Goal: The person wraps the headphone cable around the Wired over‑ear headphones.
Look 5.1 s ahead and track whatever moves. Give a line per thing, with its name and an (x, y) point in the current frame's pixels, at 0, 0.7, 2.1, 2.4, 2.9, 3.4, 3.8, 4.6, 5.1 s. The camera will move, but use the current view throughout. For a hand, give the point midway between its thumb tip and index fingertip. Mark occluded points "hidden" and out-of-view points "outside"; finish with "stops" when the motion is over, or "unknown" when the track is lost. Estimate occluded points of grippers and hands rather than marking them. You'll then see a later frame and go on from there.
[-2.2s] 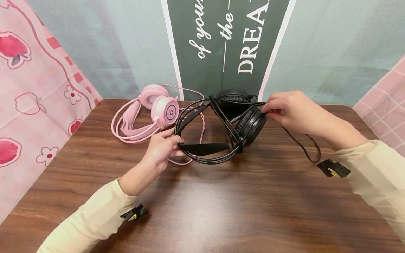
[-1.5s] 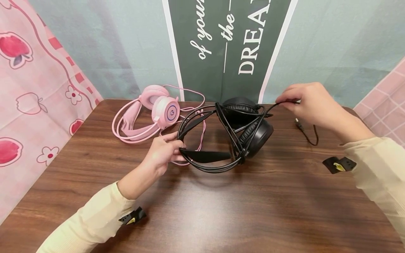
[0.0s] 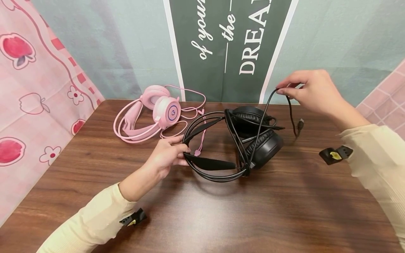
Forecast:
black wired over-ear headphones: (238, 141) (245, 149) (250, 160) (249, 160) (247, 162) (244, 159) (241, 154) (236, 143) (225, 129)
left hand: (192, 144) (199, 147) (203, 145) (203, 145) (201, 146) (197, 147) (194, 147) (188, 143) (179, 138)
right hand: (284, 88) (270, 90) (257, 105) (260, 109) (267, 110) (277, 106) (287, 105) (295, 106) (298, 109)

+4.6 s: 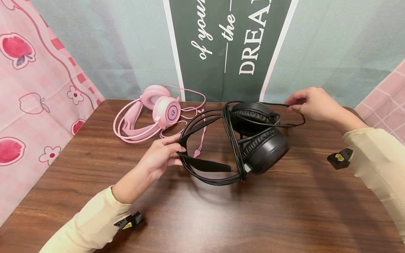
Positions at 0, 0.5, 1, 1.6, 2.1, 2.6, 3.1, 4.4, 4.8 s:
black wired over-ear headphones: (235, 143) (225, 129) (218, 123) (214, 121) (212, 119) (216, 113) (217, 106) (215, 95) (214, 95)
left hand: (188, 143) (179, 138) (175, 135) (171, 135) (171, 135) (173, 136) (176, 133) (184, 132) (186, 132)
right hand: (294, 106) (298, 109) (297, 110) (296, 114) (294, 115) (287, 123) (275, 137) (271, 141) (268, 144)

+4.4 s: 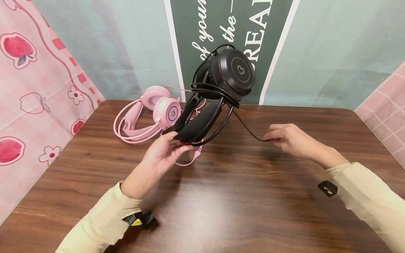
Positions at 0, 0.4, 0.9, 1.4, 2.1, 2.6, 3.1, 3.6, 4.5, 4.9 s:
black wired over-ear headphones: (216, 96) (215, 96) (220, 99) (224, 106) (227, 113) (230, 119) (233, 124) (235, 129) (235, 132) (235, 134)
left hand: (184, 132) (187, 132) (190, 135) (192, 140) (194, 144) (197, 148) (198, 149) (199, 151) (200, 149) (201, 149)
right hand: (272, 142) (269, 145) (268, 150) (270, 146) (270, 135) (270, 134) (269, 133) (268, 132) (263, 131) (261, 135)

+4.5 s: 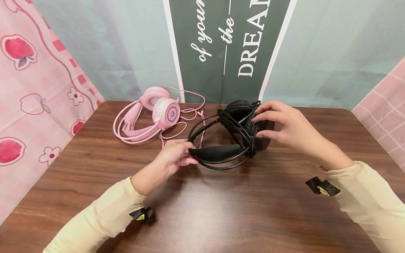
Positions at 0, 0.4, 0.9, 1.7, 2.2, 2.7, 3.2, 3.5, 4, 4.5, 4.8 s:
black wired over-ear headphones: (233, 131) (233, 134) (233, 135) (234, 134) (234, 134) (236, 133) (238, 131) (240, 130) (249, 126) (280, 117) (289, 115)
left hand: (199, 148) (200, 148) (201, 147) (205, 144) (207, 145) (207, 143) (210, 141) (209, 139) (206, 138) (185, 132) (178, 129)
right hand: (261, 130) (259, 135) (256, 139) (258, 144) (249, 157) (247, 161) (246, 159) (250, 158) (262, 150) (286, 139) (296, 137)

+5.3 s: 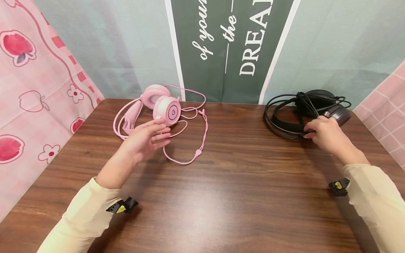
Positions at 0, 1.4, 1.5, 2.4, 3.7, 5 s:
left hand: (168, 123) (131, 115) (130, 115) (118, 123) (132, 128) (130, 132)
right hand: (312, 134) (315, 136) (312, 136) (278, 147) (255, 159) (257, 160)

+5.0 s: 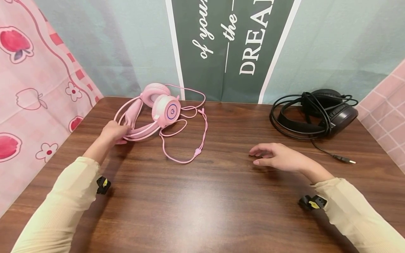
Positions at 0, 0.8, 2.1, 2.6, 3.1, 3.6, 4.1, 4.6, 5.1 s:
pink wired over-ear headphones: (150, 112) (157, 115) (204, 129) (223, 136) (229, 138) stops
left hand: (129, 131) (136, 132) (178, 141) (193, 146) (199, 145) (200, 134) (202, 139) (198, 139) (195, 138)
right hand: (257, 160) (258, 161) (275, 150) (285, 140) (285, 140) (287, 140) (283, 141) (285, 142) (287, 142)

